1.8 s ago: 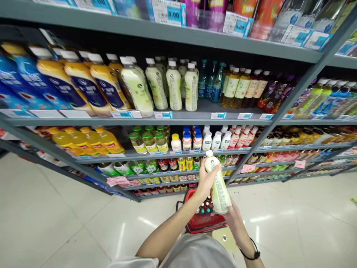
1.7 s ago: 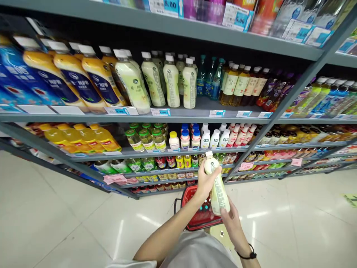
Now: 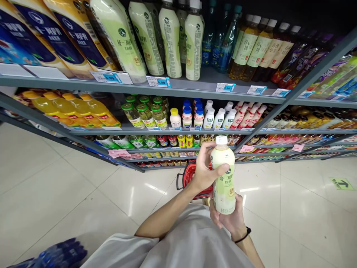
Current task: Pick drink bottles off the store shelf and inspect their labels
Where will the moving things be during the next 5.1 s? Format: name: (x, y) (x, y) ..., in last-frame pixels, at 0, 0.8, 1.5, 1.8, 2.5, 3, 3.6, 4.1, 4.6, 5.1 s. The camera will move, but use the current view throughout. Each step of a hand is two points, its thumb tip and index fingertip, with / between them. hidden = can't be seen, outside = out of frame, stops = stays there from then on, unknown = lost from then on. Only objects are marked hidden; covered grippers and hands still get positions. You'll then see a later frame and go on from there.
pale green milk tea bottle with white cap: (224, 177) (223, 176) (222, 177) (220, 173) (218, 172) (216, 172) (212, 175) (211, 176) (209, 174) (210, 173)
left hand: (229, 168)/(217, 146) (226, 165)/(216, 145) (224, 162)/(215, 145) (213, 152)/(214, 143) (204, 149)/(213, 143) (201, 146)/(211, 143) (202, 143)/(206, 146) (201, 146)/(203, 148) (204, 145)/(205, 147) (204, 144)/(204, 146)
right hand: (232, 189)/(209, 198) (231, 190)/(209, 198) (232, 190)/(211, 198) (233, 194)/(214, 192) (222, 200)/(239, 184) (220, 197)/(241, 187) (225, 210)/(211, 192) (218, 210)/(227, 185) (216, 204)/(227, 191) (215, 199)/(227, 187)

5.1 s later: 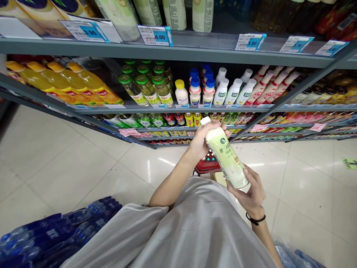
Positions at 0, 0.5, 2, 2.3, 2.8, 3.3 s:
pale green milk tea bottle with white cap: (225, 155) (224, 156) (223, 160) (218, 156) (223, 156) (230, 160)
left hand: (221, 123)/(220, 125) (216, 125)/(221, 125) (211, 125)/(219, 123) (208, 123)/(214, 122) (212, 123)/(218, 123) (219, 126)/(223, 128)
right hand: (228, 180)/(245, 171) (224, 189)/(240, 169) (247, 190)/(222, 173) (238, 179)/(217, 174) (236, 183)/(227, 171) (252, 173)/(228, 194)

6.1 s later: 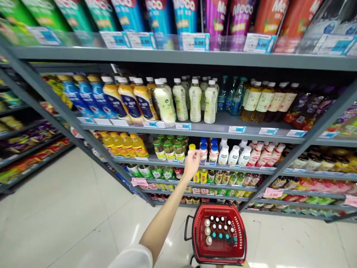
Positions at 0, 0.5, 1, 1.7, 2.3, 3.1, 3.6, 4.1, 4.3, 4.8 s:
pale green milk tea bottle with white cap: (165, 103) (165, 102) (198, 159) (248, 220) (255, 238) (245, 227) stops
left hand: (200, 151)/(202, 154) (172, 105)/(155, 91) (210, 157)/(203, 149) (265, 217)/(251, 192) (261, 237)/(243, 198) (250, 222)/(237, 191) (247, 220)/(234, 191) stops

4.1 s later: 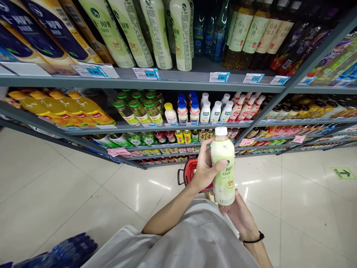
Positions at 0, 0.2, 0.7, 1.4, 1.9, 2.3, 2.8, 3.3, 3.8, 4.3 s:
left hand: (228, 162)/(217, 141) (228, 162)/(217, 141) (227, 162)/(216, 140) (233, 165)/(219, 143) (235, 166)/(221, 143) (234, 166)/(221, 144) (226, 158)/(220, 142) (218, 154)/(217, 142) (223, 160)/(222, 148) (212, 146)/(214, 140)
right hand: (234, 188)/(222, 184) (234, 188)/(221, 184) (235, 187)/(221, 183) (240, 192)/(225, 182) (243, 193)/(224, 186) (242, 193)/(223, 187) (239, 194)/(223, 187) (229, 198)/(250, 195) (233, 192)/(249, 200) (234, 186)/(230, 180)

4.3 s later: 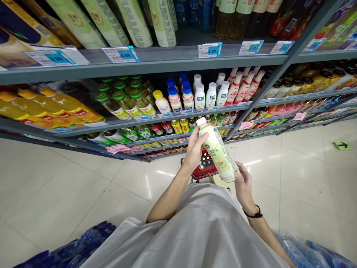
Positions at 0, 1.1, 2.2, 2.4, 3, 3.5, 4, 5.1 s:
pale green milk tea bottle with white cap: (217, 150) (220, 152) (218, 149) (217, 147) (214, 150) (210, 148) (205, 144) (242, 156)
left hand: (208, 132)/(211, 126) (211, 129)/(207, 133) (197, 126)/(208, 126) (193, 125)/(207, 123) (196, 125)/(207, 127) (197, 127)/(202, 127) (192, 125)/(199, 122) (227, 134)/(237, 133)
right hand: (234, 170)/(230, 164) (222, 178)/(226, 161) (237, 171)/(226, 160) (228, 172)/(240, 155) (236, 169)/(223, 160) (218, 173)/(228, 155) (212, 168)/(215, 159) (246, 183)/(251, 163)

